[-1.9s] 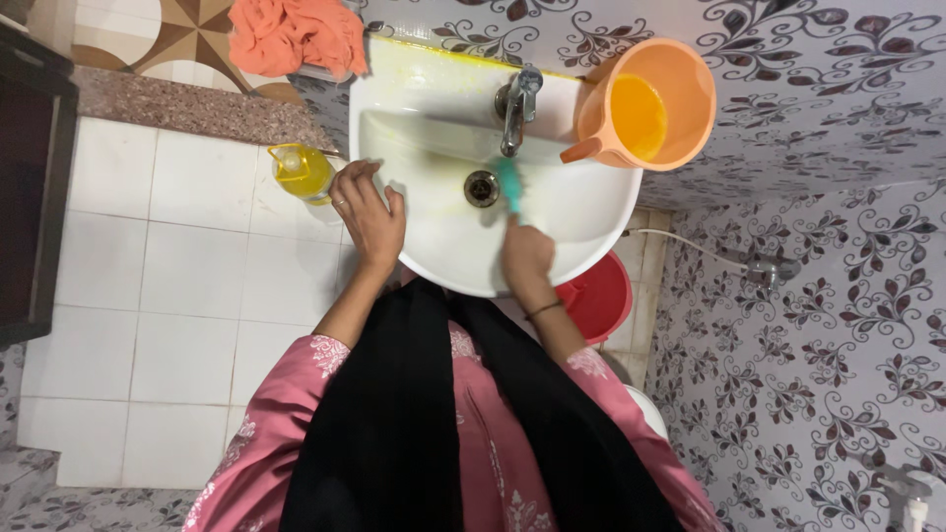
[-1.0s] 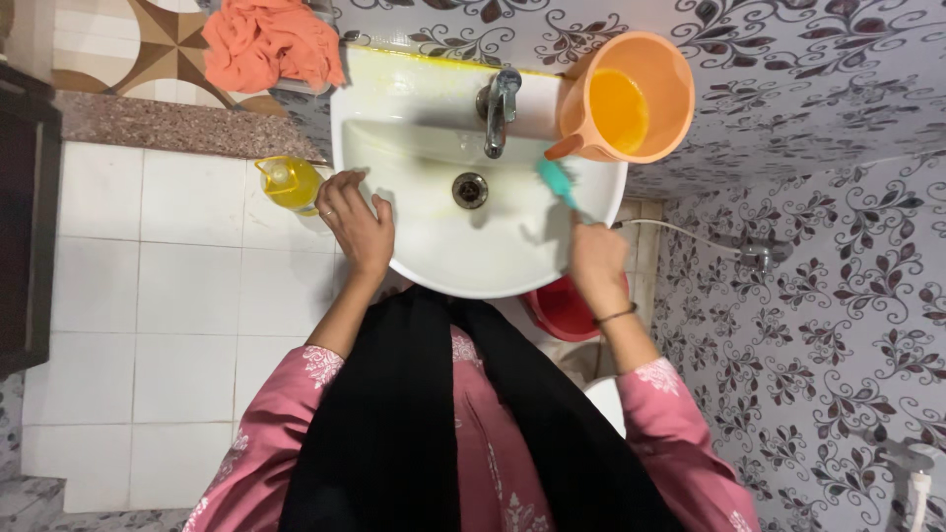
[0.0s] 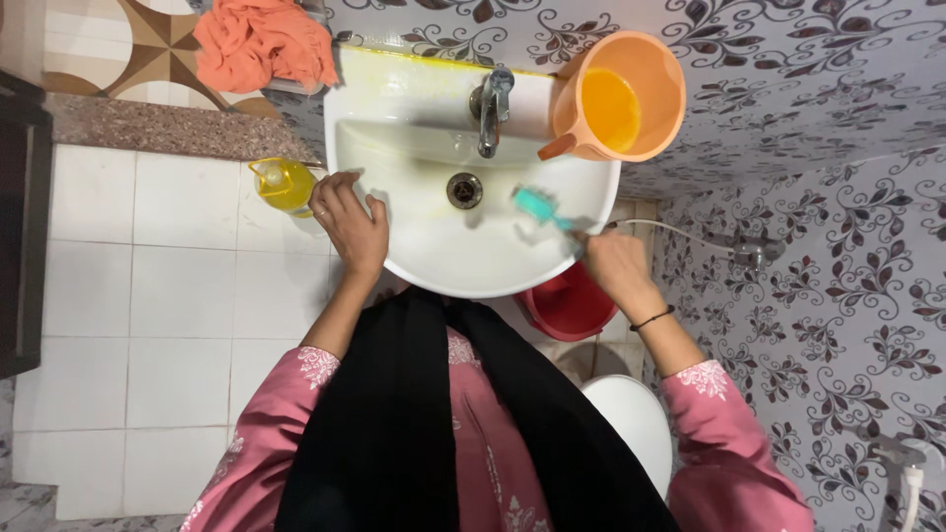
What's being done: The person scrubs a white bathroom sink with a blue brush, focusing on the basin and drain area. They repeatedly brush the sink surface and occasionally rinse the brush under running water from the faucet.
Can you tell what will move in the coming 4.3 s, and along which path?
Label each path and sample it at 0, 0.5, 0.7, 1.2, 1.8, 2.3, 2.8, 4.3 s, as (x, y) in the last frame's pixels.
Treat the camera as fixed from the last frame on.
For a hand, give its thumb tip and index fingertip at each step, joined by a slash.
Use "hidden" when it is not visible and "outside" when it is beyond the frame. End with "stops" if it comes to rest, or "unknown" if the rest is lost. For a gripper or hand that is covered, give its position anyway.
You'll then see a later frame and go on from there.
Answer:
turquoise long-handled scrub brush: (562, 223) (459, 207) (461, 191) (531, 207) (582, 208) (598, 217) (589, 224) (403, 200)
right hand: (596, 247)/(579, 229) (487, 241)/(478, 215) (489, 225)/(473, 204) (546, 237)/(540, 216) (599, 247)/(594, 225) (609, 258)/(609, 231) (611, 262)/(607, 234) (437, 232)/(428, 205)

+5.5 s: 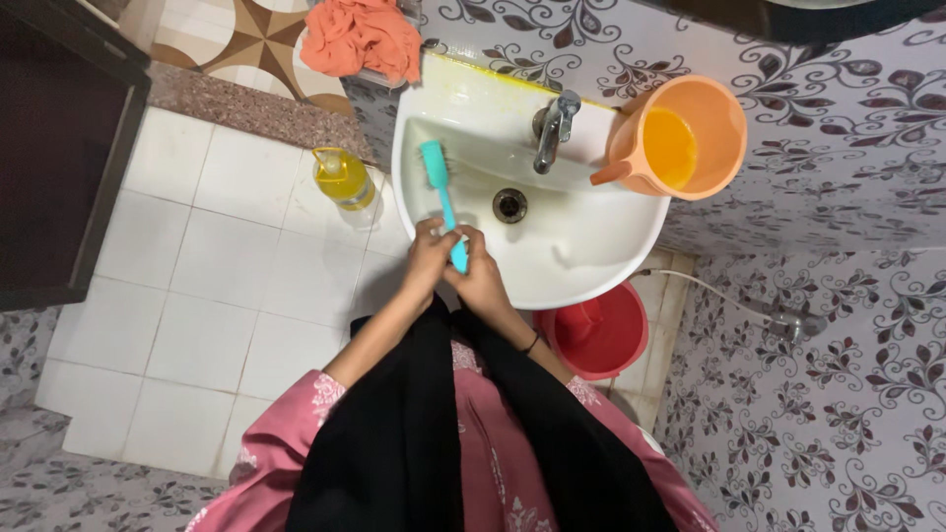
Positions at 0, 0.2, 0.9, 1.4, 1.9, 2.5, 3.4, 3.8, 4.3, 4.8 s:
turquoise long-handled scrub brush: (448, 208) (426, 201) (405, 168) (403, 174) (398, 164) (407, 211) (480, 165) (504, 145) (502, 136) (538, 130)
left hand: (455, 231)/(442, 221) (433, 222)/(420, 201) (397, 188)/(395, 190) (395, 176)/(392, 180) (393, 175)/(390, 179) (407, 218)/(406, 220) (470, 197)/(474, 171) (448, 181)/(445, 163) (447, 178)/(439, 162) (443, 177)/(438, 168)
right hand: (440, 261)/(460, 219) (436, 275)/(445, 232) (482, 274)/(487, 257) (485, 277)/(494, 259) (480, 275)/(488, 256) (443, 236)/(448, 199) (477, 173)/(475, 174) (502, 194)/(516, 159) (525, 191)/(521, 153) (542, 173)/(537, 140)

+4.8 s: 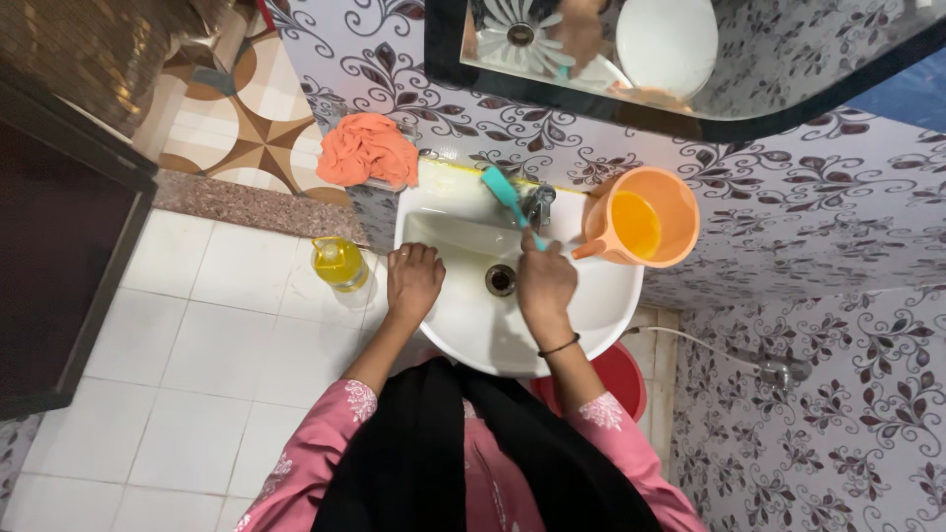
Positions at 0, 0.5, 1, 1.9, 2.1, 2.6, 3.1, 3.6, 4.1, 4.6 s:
turquoise long-handled scrub brush: (520, 217) (510, 232) (516, 209) (517, 220) (465, 207) (451, 207) (461, 208) (466, 210) (455, 222) (511, 223)
right hand: (527, 254)/(520, 226) (526, 262)/(532, 238) (531, 226)/(525, 219) (527, 263)/(514, 242) (486, 250)/(474, 234) (473, 248)/(461, 229) (477, 257)/(470, 233) (489, 254)/(474, 219) (482, 268)/(473, 234) (508, 273)/(506, 238)

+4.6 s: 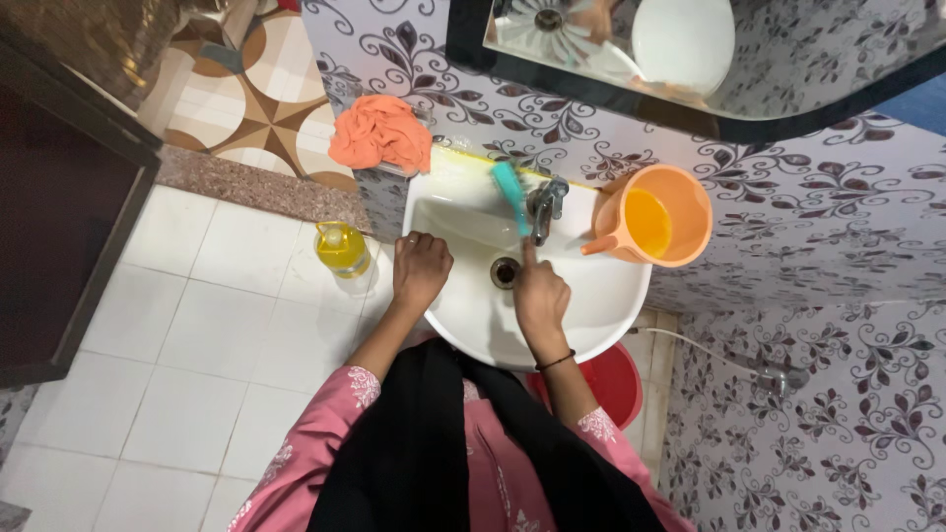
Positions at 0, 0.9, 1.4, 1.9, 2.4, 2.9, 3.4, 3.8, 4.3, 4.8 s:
turquoise long-handled scrub brush: (522, 219) (519, 200) (513, 187) (479, 195) (472, 195) (462, 200) (508, 218) (480, 202) (454, 241) (446, 255)
left hand: (444, 250)/(440, 252) (442, 250)/(438, 253) (443, 251)/(438, 256) (444, 250)/(440, 254) (444, 251)/(439, 256) (444, 253)/(439, 256) (443, 254)/(439, 256) (438, 250)/(435, 248) (413, 284)/(400, 262) (416, 292)/(399, 277)
right hand: (516, 268)/(517, 233) (520, 263)/(524, 227) (524, 250)/(519, 212) (500, 245)/(491, 212) (495, 242)/(485, 212) (484, 239)/(471, 209) (509, 268)/(505, 230) (496, 254)/(487, 222) (488, 278)/(475, 249) (482, 282)/(465, 257)

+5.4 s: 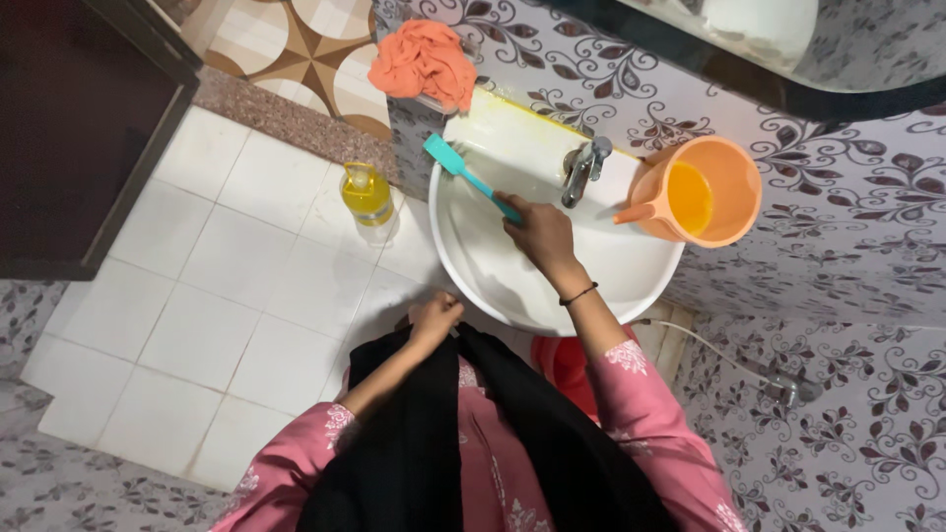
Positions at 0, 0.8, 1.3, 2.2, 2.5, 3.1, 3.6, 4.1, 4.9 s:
turquoise long-handled scrub brush: (477, 182) (497, 267) (522, 328) (567, 352) (556, 348) (587, 343) (551, 324) (662, 340) (675, 346)
left hand: (459, 303)/(454, 302) (443, 312)/(447, 315) (406, 281)/(415, 278) (429, 264)/(433, 266) (434, 265)/(432, 266) (436, 260)/(430, 260) (434, 260)/(430, 259) (432, 258)/(430, 259) (436, 259)/(427, 247)
right hand: (508, 228)/(498, 198) (531, 296)/(517, 271) (557, 362)/(545, 331) (596, 400)/(591, 364) (578, 390)/(578, 360) (615, 379)/(608, 350) (580, 361)/(578, 334) (677, 389)/(684, 359) (677, 390)/(693, 368)

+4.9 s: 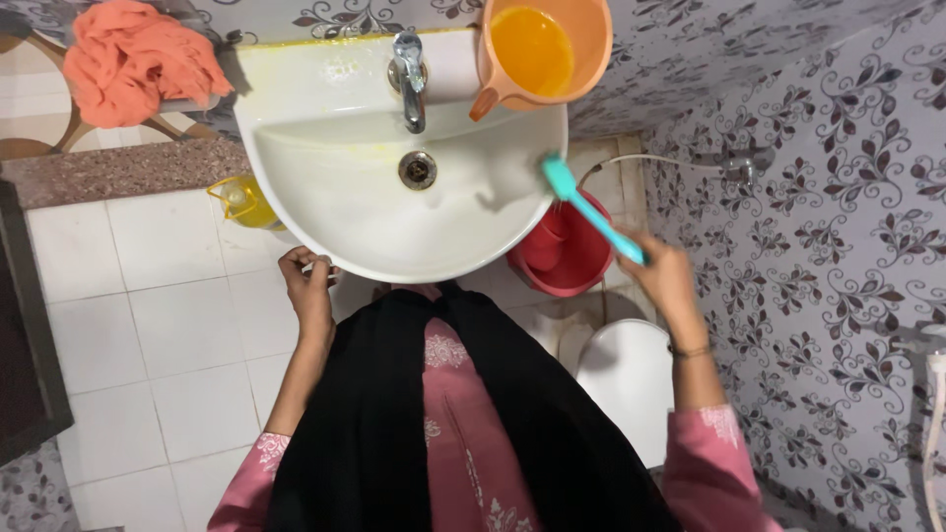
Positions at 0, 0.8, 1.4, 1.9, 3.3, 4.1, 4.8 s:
turquoise long-handled scrub brush: (594, 216) (565, 259) (536, 295) (534, 282) (518, 218) (514, 174) (536, 165)
left hand: (323, 257)/(309, 250) (321, 259)/(299, 245) (319, 259)/(304, 248) (323, 259)/(287, 245) (330, 263)/(308, 237) (332, 272)/(312, 245) (333, 271)/(313, 244)
right hand: (614, 258)/(620, 229) (578, 302)/(585, 277) (551, 335)/(558, 307) (549, 330)/(557, 303) (528, 230)/(527, 229) (520, 201)/(516, 178) (548, 193)/(546, 173)

